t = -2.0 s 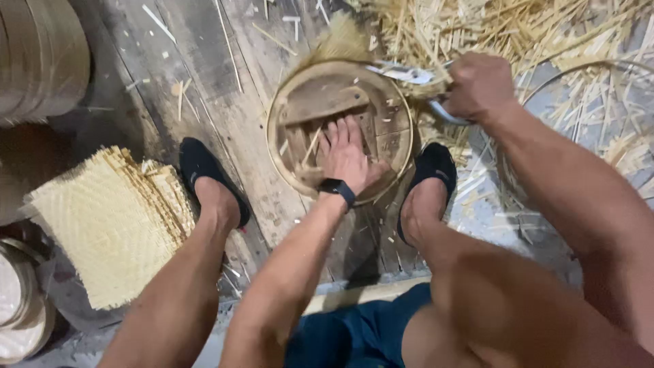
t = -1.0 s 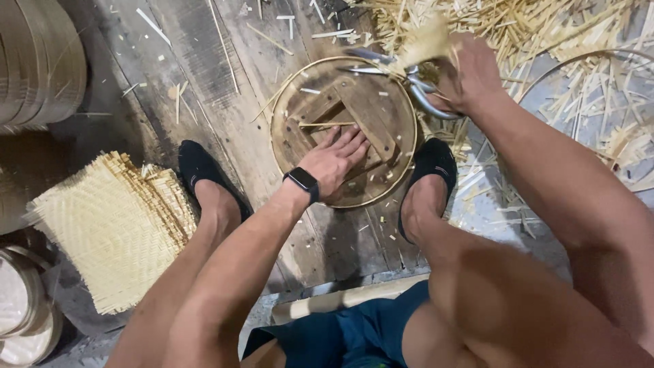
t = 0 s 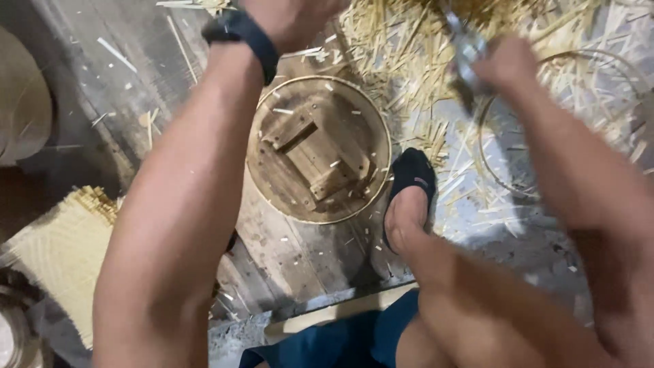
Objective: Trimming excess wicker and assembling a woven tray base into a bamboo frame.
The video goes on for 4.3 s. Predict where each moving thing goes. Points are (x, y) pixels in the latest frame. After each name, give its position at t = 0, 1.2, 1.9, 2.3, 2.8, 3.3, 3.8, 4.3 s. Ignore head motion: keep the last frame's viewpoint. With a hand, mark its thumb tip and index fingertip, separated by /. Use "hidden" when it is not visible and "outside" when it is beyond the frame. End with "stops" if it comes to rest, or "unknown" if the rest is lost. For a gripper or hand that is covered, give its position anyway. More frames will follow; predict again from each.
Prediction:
round wooden mold: (319, 149) (322, 155) (324, 128) (322, 119) (294, 114) (411, 80) (434, 105) (314, 128)
large metal scissors: (465, 53) (432, 71) stops
round woven bamboo tray: (319, 149) (322, 156) (322, 130) (320, 122) (271, 121) (271, 131) (15, 173) (15, 173)
right hand: (472, 67)/(488, 64) (388, 158)/(392, 150) (389, 140)/(391, 133) (389, 144)/(395, 143) (284, 122)/(289, 98) (495, 85)/(447, 88) (508, 106)/(496, 125) (376, 111)/(348, 118)

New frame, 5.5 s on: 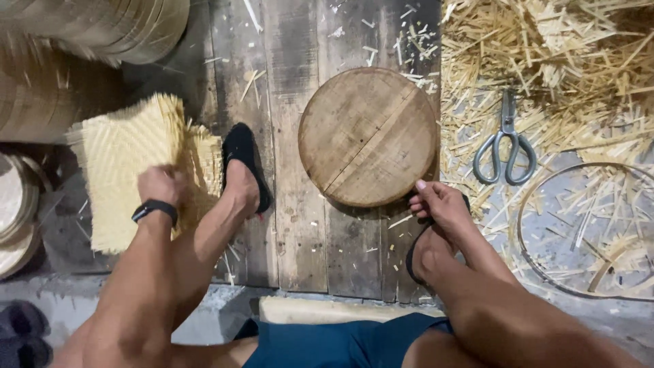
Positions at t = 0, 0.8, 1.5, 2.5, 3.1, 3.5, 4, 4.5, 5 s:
woven bamboo mat: (128, 169) (125, 173) outside (356, 125) (372, 113) (359, 123) (362, 134) stops
thin bamboo hoop: (595, 230) (595, 230) (595, 230) (595, 230) (595, 230) (595, 230) (632, 235) (548, 72) (380, 42)
left hand: (183, 177)/(179, 178) (193, 181)/(176, 190) outside (302, 150)/(290, 151) (348, 178)/(346, 173) (309, 152)/(295, 146) (301, 144)/(268, 118) (363, 110)/(388, 122) (262, 128)/(301, 116)
right hand: (421, 182)/(415, 194) (422, 185)/(417, 193) (425, 181)/(420, 189) (409, 151)/(433, 122) (371, 182)/(368, 144) (395, 169)/(400, 135) (557, 256)/(562, 252) outside (481, 146)/(458, 150)

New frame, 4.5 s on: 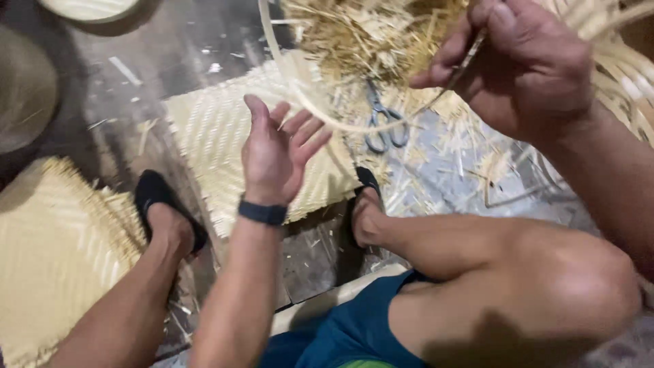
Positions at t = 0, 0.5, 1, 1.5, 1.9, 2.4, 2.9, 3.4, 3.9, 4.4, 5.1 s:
thin bamboo hoop: (370, 36) (249, 47) (272, 76) (280, 96) (305, 118) (292, 120) (269, 124) (270, 139) (277, 140) (278, 132) (279, 135)
left hand: (257, 100)/(284, 113) (169, 142)/(204, 119) (172, 141)/(215, 135) (180, 143)/(209, 170) (196, 139)/(205, 166) (184, 138)/(200, 156) (173, 155)/(187, 153) (203, 165)/(194, 164) (215, 166)/(210, 165) (218, 161)/(211, 161) (244, 67)/(246, 70)
right hand: (509, 13)/(485, 38) (349, 94)/(338, 107) (375, 25)/(356, 44) (384, 31)/(364, 57) (371, 32)/(381, 62) (368, 54)/(368, 80) (340, 85)/(331, 85) (326, 111)/(325, 103) (330, 107)/(333, 102) (333, 106)/(335, 103) (264, 203)/(254, 169)

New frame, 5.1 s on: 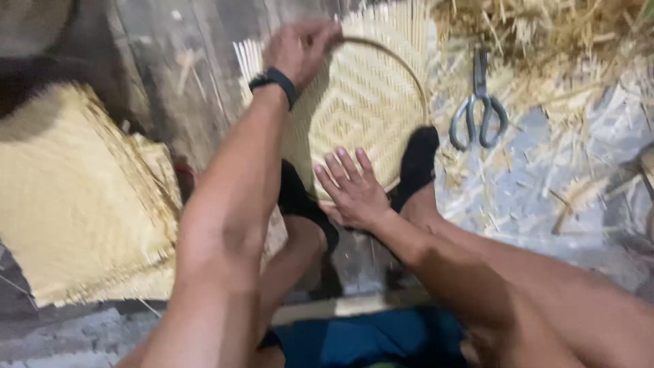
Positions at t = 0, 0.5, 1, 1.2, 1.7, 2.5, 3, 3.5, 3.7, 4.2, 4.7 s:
round wooden mold: hidden hidden hidden hidden hidden (334, 91) (350, 136) (338, 144) (342, 146) (344, 147) (341, 142)
large metal scissors: (479, 102) (479, 102) (479, 102) (479, 102) (479, 102) (479, 102) (476, 112) (471, 160) (438, 143) (422, 112) (434, 121)
woven bamboo mat: (342, 114) (340, 134) (343, 143) (339, 137) (317, 99) (332, 109) (347, 130) (343, 138) (350, 141) (351, 143) (342, 147)
thin bamboo hoop: (349, 121) (343, 131) (342, 139) (336, 134) (317, 99) (332, 118) (350, 136) (338, 144) (342, 146) (344, 147) (341, 142)
left hand: (334, 33)/(333, 33) (333, 45)/(327, 61) (315, 57)/(312, 55) (296, 61)/(280, 89) (231, 78)/(234, 89) (189, 111)/(210, 90) (298, 110)/(259, 99) (381, 155)/(367, 108) (377, 171)/(377, 115) (372, 178)/(383, 124) (356, 190)/(382, 147)
right hand: (320, 205)/(318, 167) (353, 45)/(356, 62) (404, 74)/(400, 81) (425, 60)/(409, 85) (477, 29)/(477, 48) (486, 88)/(441, 93) (464, 136)/(486, 125) (456, 176)/(469, 166) (438, 157)/(452, 142) (425, 129)/(452, 125) (447, 135)/(462, 126)

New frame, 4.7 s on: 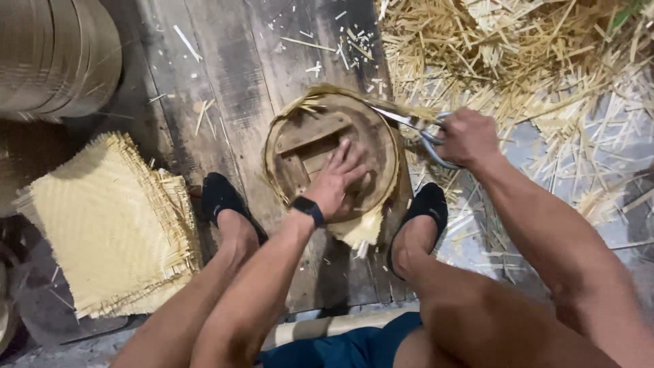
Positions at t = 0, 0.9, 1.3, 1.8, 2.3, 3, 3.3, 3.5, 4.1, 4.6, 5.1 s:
large metal scissors: (417, 126) (418, 118) (416, 117) (418, 119) (407, 114) (415, 119) (413, 121) (410, 119) (420, 120) (422, 123) (412, 114)
woven bamboo mat: (333, 159) (330, 153) (324, 152) (325, 147) (332, 149) (326, 145) (332, 147) (336, 150) (339, 155) (338, 158) (341, 164)
left hand: (350, 198)/(368, 156) (339, 190)/(349, 151) (342, 182)/(340, 145) (369, 175)/(346, 123) (359, 198)/(363, 141) (376, 172)/(332, 138) (376, 188)/(347, 145) (369, 198)/(353, 151) (340, 207)/(358, 168) (326, 201)/(348, 182) (320, 208)/(347, 191)
right hand: (432, 137)/(447, 127) (431, 131)/(442, 118) (427, 134)/(444, 122) (416, 139)/(443, 121) (412, 130)/(438, 115) (418, 134)/(440, 119) (425, 129)/(441, 122) (425, 128)/(440, 118) (434, 128)/(447, 120) (440, 135)/(447, 123) (433, 117)/(435, 108)

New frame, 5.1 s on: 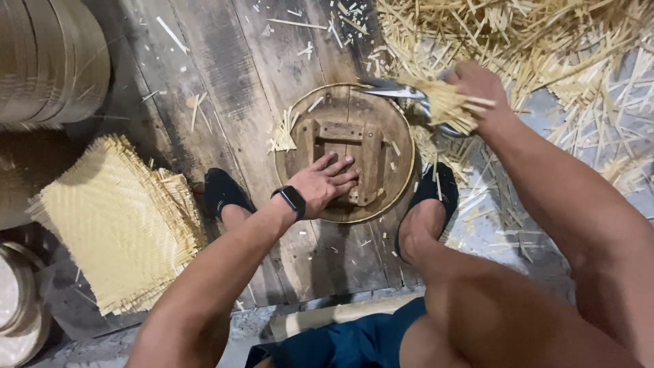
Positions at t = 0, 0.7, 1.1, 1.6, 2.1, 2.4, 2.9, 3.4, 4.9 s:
round wooden mold: (345, 153) (346, 156) (354, 154) (349, 155) (343, 151) (344, 149) (345, 133) (323, 119) (400, 163)
large metal scissors: (417, 94) (512, 30) (512, 52) stops
woven bamboo mat: (345, 153) (346, 156) (354, 154) (349, 155) (343, 151) (344, 149) (345, 133) (324, 121) hidden
thin bamboo hoop: (345, 153) (346, 156) (354, 154) (349, 155) (343, 151) (344, 149) (345, 133) (324, 121) hidden
left hand: (326, 200)/(353, 181) (337, 202)/(353, 180) (366, 79)/(361, 74) (359, 79)/(351, 83) (284, 127)/(279, 130) (291, 181)/(289, 185) (326, 200)/(323, 203) (300, 178)/(284, 178) (279, 90)/(266, 50)
right hand: (441, 95)/(443, 85) (491, 47)/(524, 11) (406, 142)/(413, 148) (405, 144)/(413, 151) (404, 158)/(412, 158) (404, 163)/(410, 158) (404, 156)/(410, 159) (327, 145)/(336, 118) (453, 180)/(427, 173)

